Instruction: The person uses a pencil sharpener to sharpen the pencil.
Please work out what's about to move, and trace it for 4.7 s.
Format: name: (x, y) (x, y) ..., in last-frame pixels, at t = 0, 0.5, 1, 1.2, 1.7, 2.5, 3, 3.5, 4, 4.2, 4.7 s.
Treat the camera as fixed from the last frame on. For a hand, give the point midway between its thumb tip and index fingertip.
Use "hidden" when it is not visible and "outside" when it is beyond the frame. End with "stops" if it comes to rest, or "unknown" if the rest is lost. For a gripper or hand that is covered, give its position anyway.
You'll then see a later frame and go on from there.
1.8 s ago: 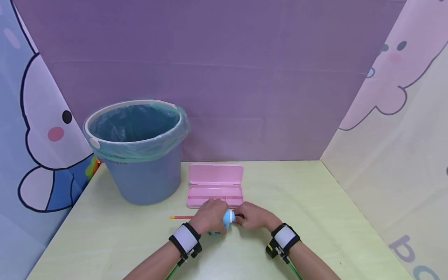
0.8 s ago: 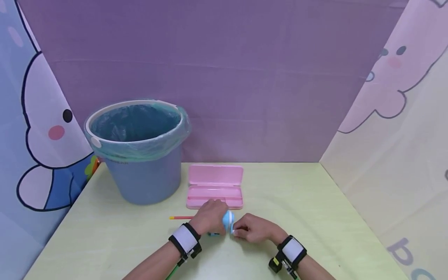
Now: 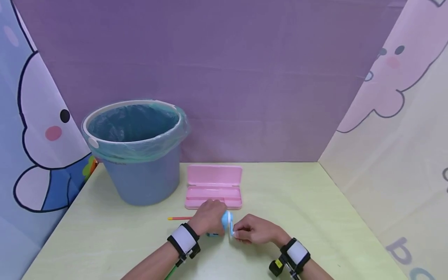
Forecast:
right hand: (235, 232) (236, 229) (236, 226) (235, 224) (235, 214) (233, 204) (231, 203) (230, 204) (231, 207) (231, 209) (232, 218)

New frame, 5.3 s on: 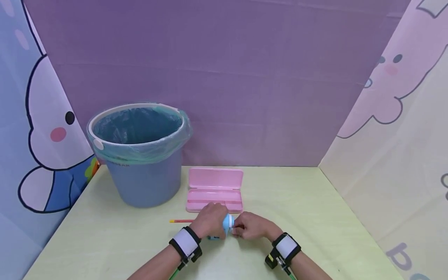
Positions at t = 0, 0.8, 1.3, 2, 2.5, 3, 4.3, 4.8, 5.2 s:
right hand: (233, 228) (233, 235) (235, 236) (238, 230) (237, 224) (237, 219) (233, 206) stops

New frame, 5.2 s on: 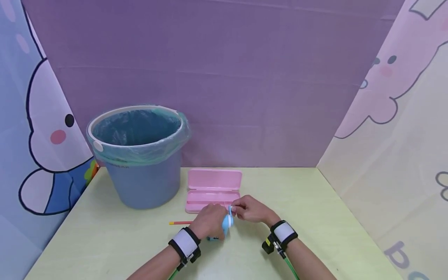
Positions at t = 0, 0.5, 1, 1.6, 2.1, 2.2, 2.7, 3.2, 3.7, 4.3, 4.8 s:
right hand: (231, 209) (230, 212) (231, 216) (231, 222) (232, 226) (232, 227) (231, 233) (233, 235) (234, 236) (235, 231) (236, 227)

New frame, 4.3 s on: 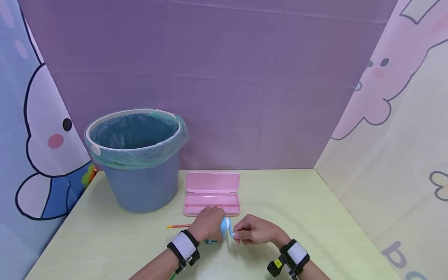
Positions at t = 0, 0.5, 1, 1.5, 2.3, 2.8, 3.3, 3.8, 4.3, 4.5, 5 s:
right hand: (234, 233) (234, 229) (233, 225) (233, 222) (232, 212) (231, 209) (231, 208) (231, 207) (231, 209) stops

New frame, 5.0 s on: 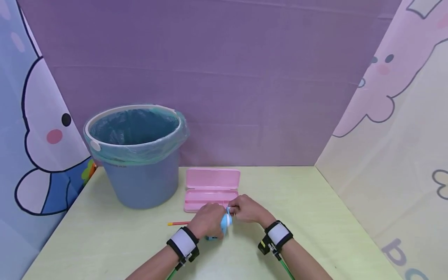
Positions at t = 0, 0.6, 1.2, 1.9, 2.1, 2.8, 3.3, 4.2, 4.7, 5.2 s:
right hand: (230, 209) (231, 214) (232, 224) (231, 231) (232, 232) (233, 234) (234, 234) (233, 225) (233, 221) (233, 212)

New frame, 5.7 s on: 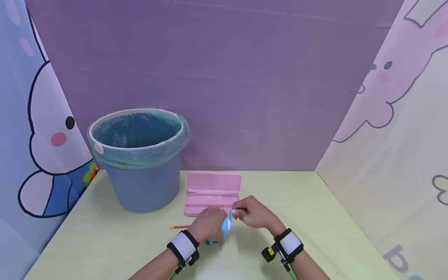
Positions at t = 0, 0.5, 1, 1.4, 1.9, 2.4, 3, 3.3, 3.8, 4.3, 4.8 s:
right hand: (233, 211) (233, 209) (233, 208) (232, 209) (232, 210) (231, 214) (229, 218) (230, 223) (231, 229) (231, 234) (233, 239)

